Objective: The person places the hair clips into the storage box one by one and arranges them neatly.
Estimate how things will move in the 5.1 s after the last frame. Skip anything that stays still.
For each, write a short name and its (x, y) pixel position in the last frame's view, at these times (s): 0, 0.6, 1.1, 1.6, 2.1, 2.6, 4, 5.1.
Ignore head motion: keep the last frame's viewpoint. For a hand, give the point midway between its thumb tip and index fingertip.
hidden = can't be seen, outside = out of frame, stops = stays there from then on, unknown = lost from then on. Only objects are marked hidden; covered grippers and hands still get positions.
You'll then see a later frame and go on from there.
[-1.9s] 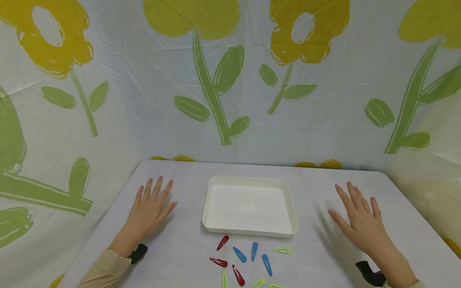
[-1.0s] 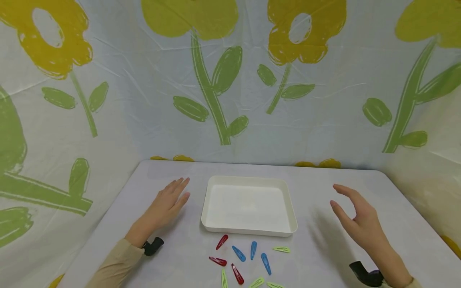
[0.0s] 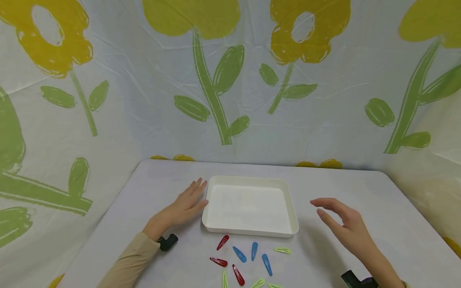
left hand: (206, 192) (211, 200) (211, 201) (210, 203) (211, 205) stops
right hand: (317, 208) (298, 231) (288, 245) (287, 249) (289, 253) (286, 256) (287, 259) (281, 252)

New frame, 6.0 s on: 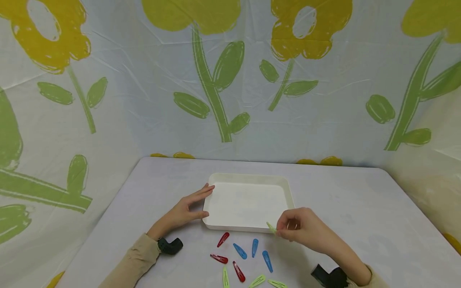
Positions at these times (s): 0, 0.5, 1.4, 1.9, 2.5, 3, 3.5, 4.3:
light green hair clip: (272, 229) (267, 218) (255, 202) (250, 194) (245, 182) (242, 175) (238, 174) (234, 173)
right hand: (279, 236) (273, 226) (260, 208) (254, 199) (247, 186) (244, 179) (240, 178) (235, 175)

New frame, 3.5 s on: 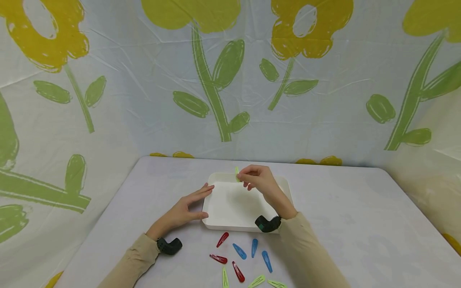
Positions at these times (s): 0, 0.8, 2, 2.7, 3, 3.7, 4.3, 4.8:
light green hair clip: (238, 174) (234, 173) (228, 179) (226, 187) (225, 188) (225, 191) stops
right hand: (239, 178) (235, 175) (228, 181) (227, 188) (227, 189) (226, 191) stops

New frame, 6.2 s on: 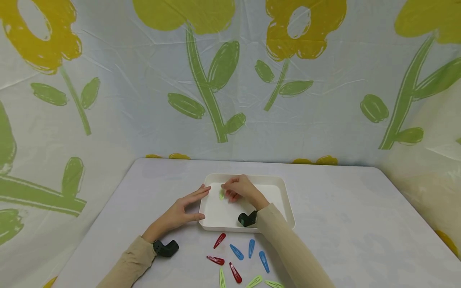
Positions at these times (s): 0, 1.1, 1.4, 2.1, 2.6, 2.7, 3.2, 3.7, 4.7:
right hand: (224, 190) (237, 179) (240, 188) (248, 220) (256, 247) (257, 248) (263, 253) (263, 261) (262, 264)

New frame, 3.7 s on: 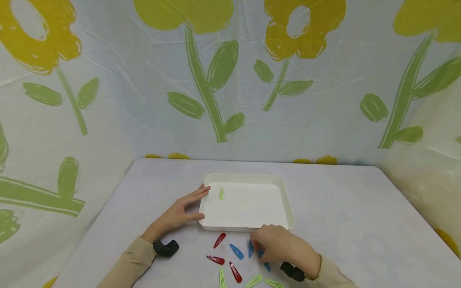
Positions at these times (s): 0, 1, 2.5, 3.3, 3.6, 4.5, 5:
blue hair clip: (264, 260) hidden hidden hidden hidden (240, 240) (240, 234)
right hand: (260, 261) (258, 264) (258, 257) (252, 252) (249, 250) (245, 241) (244, 238)

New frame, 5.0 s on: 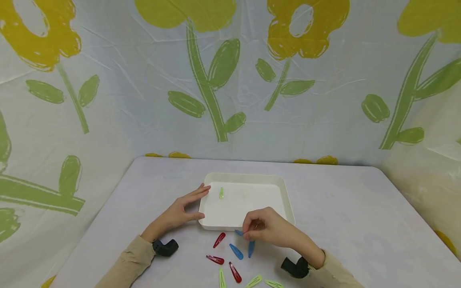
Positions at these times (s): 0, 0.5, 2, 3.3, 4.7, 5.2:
blue hair clip: (241, 234) (241, 224) (237, 191) (235, 175) (233, 182) (232, 185)
right hand: (245, 238) (246, 229) (240, 196) (236, 178) (235, 184) (234, 187)

